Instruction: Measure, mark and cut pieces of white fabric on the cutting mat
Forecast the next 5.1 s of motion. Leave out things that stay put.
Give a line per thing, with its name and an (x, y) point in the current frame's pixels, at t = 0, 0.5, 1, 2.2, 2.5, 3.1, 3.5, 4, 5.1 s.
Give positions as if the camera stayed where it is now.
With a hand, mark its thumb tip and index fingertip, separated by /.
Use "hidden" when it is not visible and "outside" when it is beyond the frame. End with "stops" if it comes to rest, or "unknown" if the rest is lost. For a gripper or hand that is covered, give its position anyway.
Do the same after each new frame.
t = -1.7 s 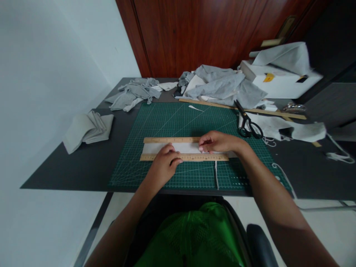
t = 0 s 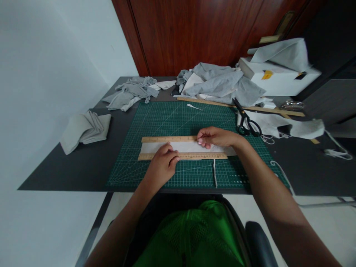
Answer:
left hand: (178, 157)/(181, 156) (177, 156)/(181, 154) (177, 156)/(181, 156) (178, 160)/(179, 160) (179, 162)/(178, 161) (181, 163)/(179, 160) (181, 162)/(177, 151) (182, 162)/(175, 149) (181, 161)/(175, 148)
right hand: (197, 143)/(199, 143) (197, 144)/(199, 143) (196, 144)/(199, 141) (192, 142)/(191, 142) (193, 143)/(193, 143) (194, 144)/(197, 146) (192, 144)/(196, 146) (194, 144)/(198, 146) (197, 143)/(201, 145)

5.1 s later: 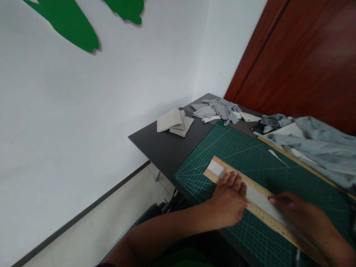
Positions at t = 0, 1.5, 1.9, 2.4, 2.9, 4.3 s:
left hand: (252, 205)/(245, 185) (243, 197)/(246, 184) (249, 201)/(240, 178) stops

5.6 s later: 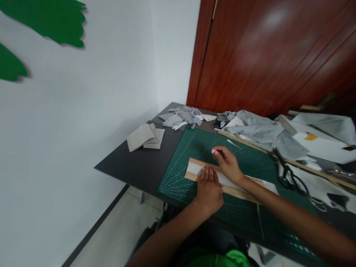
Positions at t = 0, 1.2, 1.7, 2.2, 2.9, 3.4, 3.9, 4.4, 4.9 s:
small pink tailor's chalk: (213, 152) (247, 167) (247, 169) (249, 171) (246, 169) stops
right hand: (214, 151)/(212, 152) (246, 167)/(246, 167) (246, 169)/(248, 169) (247, 171)/(249, 170) (244, 168)/(246, 169) stops

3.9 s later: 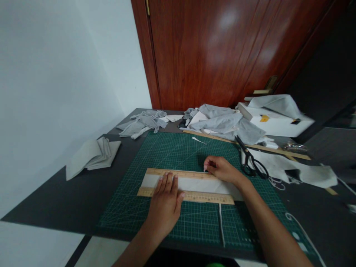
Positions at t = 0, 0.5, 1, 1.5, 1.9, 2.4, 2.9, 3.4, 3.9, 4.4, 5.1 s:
small pink tailor's chalk: (205, 169) (204, 169) (206, 170) (206, 169) (207, 170) (206, 171) (207, 171) (204, 171) (204, 172) (208, 155) hidden
right hand: (205, 167)/(205, 169) (205, 168)/(204, 170) (206, 169)/(206, 170) (207, 168)/(205, 170) (208, 170)/(207, 172) (208, 171)/(206, 173) (208, 171)/(207, 172) (206, 171)/(205, 174) (205, 171)/(203, 174) (208, 154)/(208, 155) (217, 138)/(215, 138)

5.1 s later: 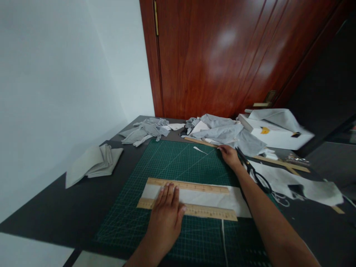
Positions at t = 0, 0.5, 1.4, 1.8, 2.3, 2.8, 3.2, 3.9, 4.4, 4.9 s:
small pink tailor's chalk: hidden hidden hidden (202, 161) (206, 165) (208, 168) (206, 165) (205, 168) (205, 176) (205, 175)
small white fabric scrap: (199, 150) (199, 149) (272, 149) hidden hidden hidden hidden hidden hidden hidden
right hand: (219, 148)/(217, 148) (207, 153)/(205, 149) (270, 149)/(270, 150) (204, 160)/(203, 162) (207, 164)/(206, 164) (208, 166)/(208, 166) (206, 165)/(207, 166) (206, 170)/(205, 170) (204, 178)/(205, 179) (205, 176)/(205, 178)

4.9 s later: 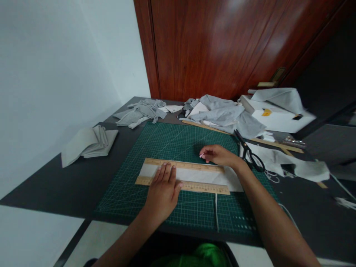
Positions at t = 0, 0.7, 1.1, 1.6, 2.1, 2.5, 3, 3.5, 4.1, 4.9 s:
right hand: (200, 157)/(201, 159) (201, 161)/(203, 163) (201, 163)/(202, 163) (201, 161)/(202, 162) (201, 162)/(201, 162) (201, 163)/(200, 164) (200, 163)/(201, 165) (200, 163)/(202, 166) (201, 165)/(202, 167) (200, 161)/(202, 164)

